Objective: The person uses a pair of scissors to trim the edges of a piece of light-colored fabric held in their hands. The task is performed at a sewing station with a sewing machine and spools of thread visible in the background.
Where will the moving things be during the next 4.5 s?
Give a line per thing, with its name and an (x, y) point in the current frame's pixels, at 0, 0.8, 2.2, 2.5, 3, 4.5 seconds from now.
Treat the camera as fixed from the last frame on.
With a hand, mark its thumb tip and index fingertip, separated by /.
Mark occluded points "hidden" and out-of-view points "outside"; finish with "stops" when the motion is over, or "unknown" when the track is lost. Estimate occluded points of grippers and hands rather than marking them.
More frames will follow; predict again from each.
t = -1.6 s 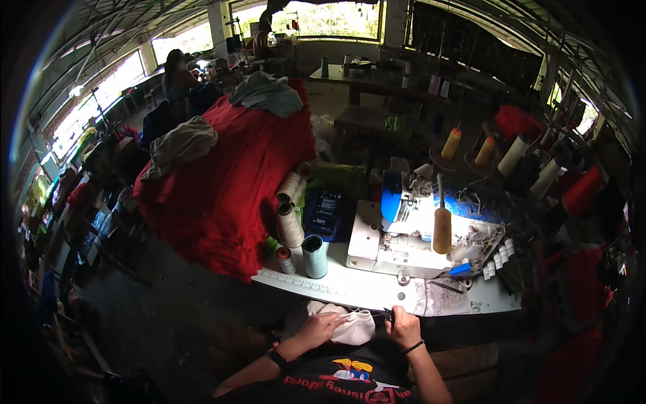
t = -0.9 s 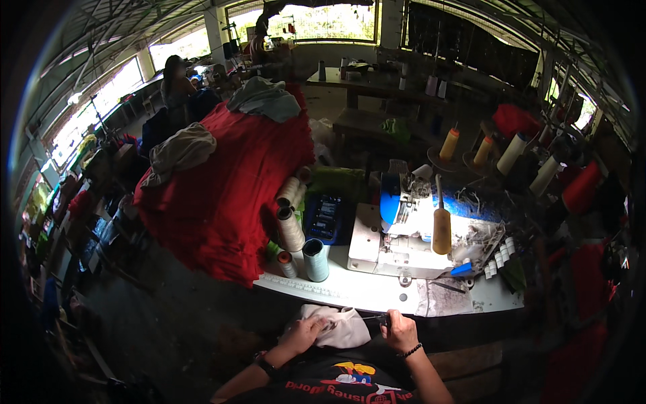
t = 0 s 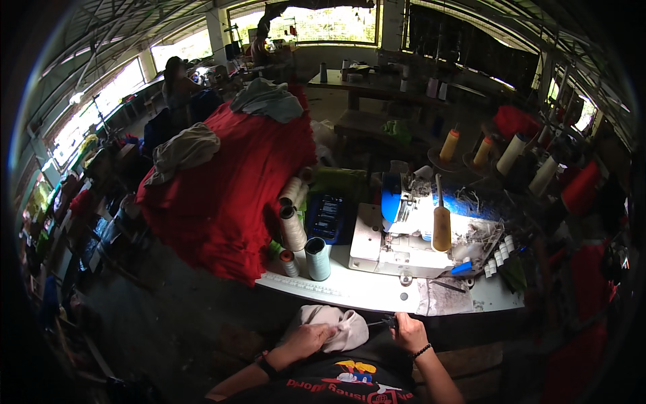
light beige fabric piece: (338, 326) (339, 327) (339, 321) (362, 328) (359, 315) (350, 310)
black thread snips: (389, 322) hidden (385, 313) (396, 315) (401, 293) (382, 298)
left hand: (335, 332)/(331, 331) (343, 312)/(348, 318) outside (365, 322)/(370, 310) (352, 297)/(349, 296) (348, 280)/(349, 280)
right hand: (394, 329)/(398, 318) (383, 310)/(375, 311) (377, 320)/(372, 317) (389, 322)/(385, 320) (385, 298)/(383, 299) (367, 300)/(370, 301)

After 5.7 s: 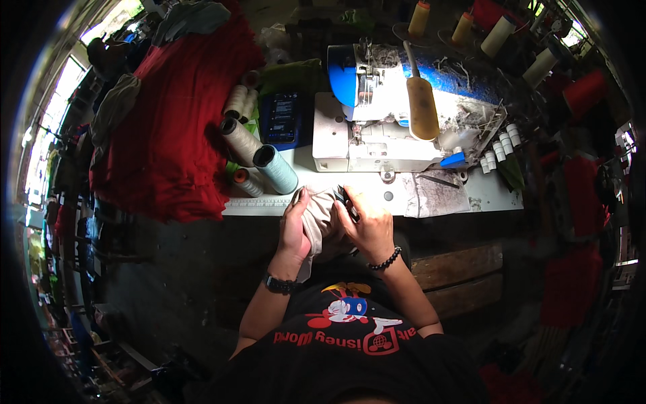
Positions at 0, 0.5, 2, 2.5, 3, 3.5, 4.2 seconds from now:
black thread snips: (348, 204) (356, 202) (353, 204) (342, 206) (342, 202) (343, 203) (337, 217)
left hand: (301, 191)/(314, 185) (305, 194)/(316, 186) (321, 201)/(311, 185) (322, 202)/(312, 184) (324, 203)/(315, 185) (327, 208)/(316, 178) (330, 215)/(320, 184)
right hand: (340, 206)/(348, 188) (343, 203)/(351, 184) (342, 207)/(349, 189) (337, 210)/(342, 190) (334, 208)/(339, 189) (345, 208)/(337, 191) (338, 221)/(344, 206)

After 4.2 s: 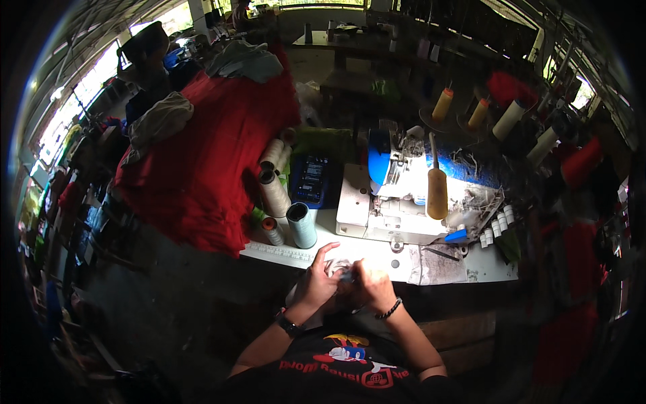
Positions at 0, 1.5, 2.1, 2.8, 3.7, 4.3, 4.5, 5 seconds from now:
black thread snips: (349, 275) (385, 273) (390, 262) (387, 266) (383, 268) (375, 270) (362, 268) (350, 272)
left hand: (343, 272)/(340, 245) (342, 281)/(333, 286) (342, 265)/(337, 263) (341, 270)/(341, 262) (339, 269)/(338, 261) (332, 257)/(338, 243) (331, 260)/(339, 245) (331, 264)/(339, 243)
right hand: (350, 279)/(357, 266) (373, 276)/(373, 275) (375, 261)/(375, 259) (373, 267)/(377, 267) (370, 268)/(373, 270) (381, 264)/(360, 264) (364, 269)/(348, 273) (349, 278)/(344, 280)

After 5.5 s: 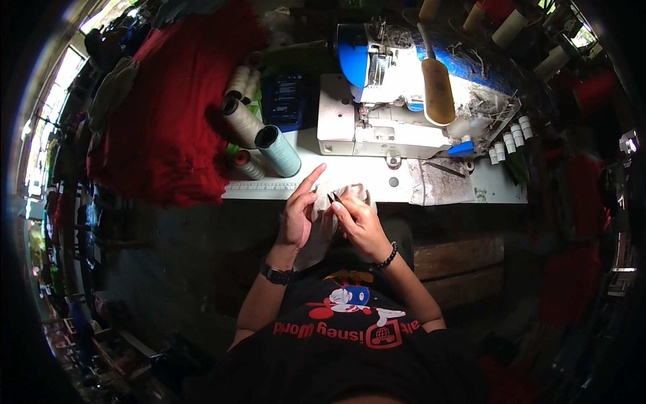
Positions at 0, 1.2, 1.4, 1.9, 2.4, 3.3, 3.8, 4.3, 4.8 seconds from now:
light beige fabric piece: (327, 214) (331, 228) (349, 226) (364, 225) (350, 218) (340, 222) (342, 209) (338, 215) (339, 206)
black thread snips: (335, 200) (375, 190) (400, 191) (429, 188) (391, 187) (379, 186) (385, 176) (387, 175) (385, 166)
left hand: (312, 196)/(320, 169) (342, 215)/(338, 201) (358, 227)/(345, 217) (370, 203)/(362, 199) (346, 189)/(330, 196) (334, 195)/(329, 192) (330, 182)/(331, 174) (322, 181)/(328, 175) (320, 184)/(324, 165)
right hand: (337, 206)/(332, 212) (362, 196)/(367, 196) (388, 201)/(393, 198) (407, 193)/(412, 193) (374, 194)/(377, 188) (364, 191)/(366, 186) (370, 185)/(372, 175) (366, 178)/(372, 174) (368, 168)/(369, 168)

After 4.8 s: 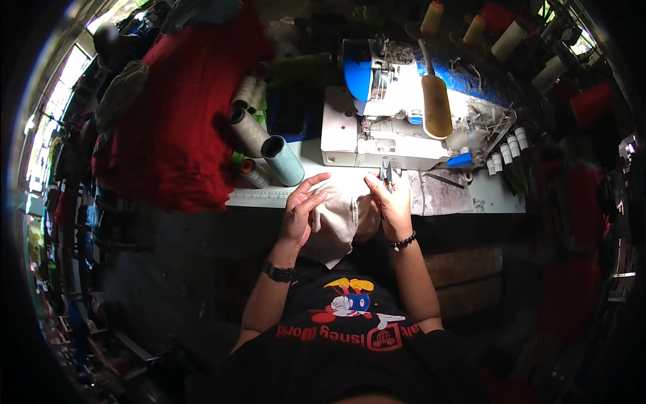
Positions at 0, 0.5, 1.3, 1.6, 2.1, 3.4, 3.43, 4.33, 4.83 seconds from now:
light beige fabric piece: (341, 214) (338, 215) (340, 214) (339, 213) (339, 221) (327, 218) stops
black thread snips: (387, 177) (385, 178) (394, 178) (397, 180) (395, 179) (355, 196) (350, 199) (341, 205) (356, 196)
left hand: (323, 193)/(327, 175) (319, 193)/(323, 174) (318, 191)/(317, 169) (316, 187)/(312, 171) (334, 203)/(331, 194) (323, 193)/(314, 170) (323, 193)/(314, 170) (327, 200)/(309, 169) (327, 201)/(309, 169)
right hand: (370, 178)/(371, 179) (368, 180)/(368, 178) (378, 178)/(380, 178) (379, 182)/(383, 180) (376, 182)/(379, 181) (359, 193)/(348, 196) (353, 198)/(342, 204) (340, 211)/(337, 207) (351, 199)/(343, 198)

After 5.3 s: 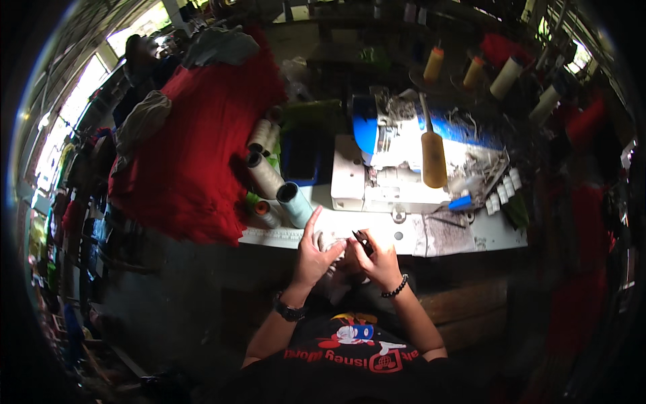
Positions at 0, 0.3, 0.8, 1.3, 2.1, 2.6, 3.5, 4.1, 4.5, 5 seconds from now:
light beige fabric piece: (336, 258) (339, 258) (340, 259) (337, 262) (348, 270) (341, 264) stops
black thread snips: (362, 242) (357, 244) (360, 243) (349, 256) (387, 243) (379, 238) (369, 248) (375, 250) (364, 255) (371, 252)
left hand: (344, 244)/(323, 210) (346, 246)/(326, 214) (346, 249)/(324, 213) (348, 259)/(335, 220) (352, 255)/(339, 209) (342, 250)/(322, 208) (343, 249)/(323, 207) (345, 253)/(328, 211) (343, 246)/(323, 203) (334, 239)/(323, 208)
right hand: (353, 242)/(357, 238) (352, 247)/(357, 240) (354, 247)/(359, 236) (353, 268)/(357, 261) (372, 248)/(375, 250) (365, 245)/(363, 238) (358, 251)/(358, 245) (359, 258)/(356, 250) (364, 254)/(360, 244) (356, 260)/(353, 257)

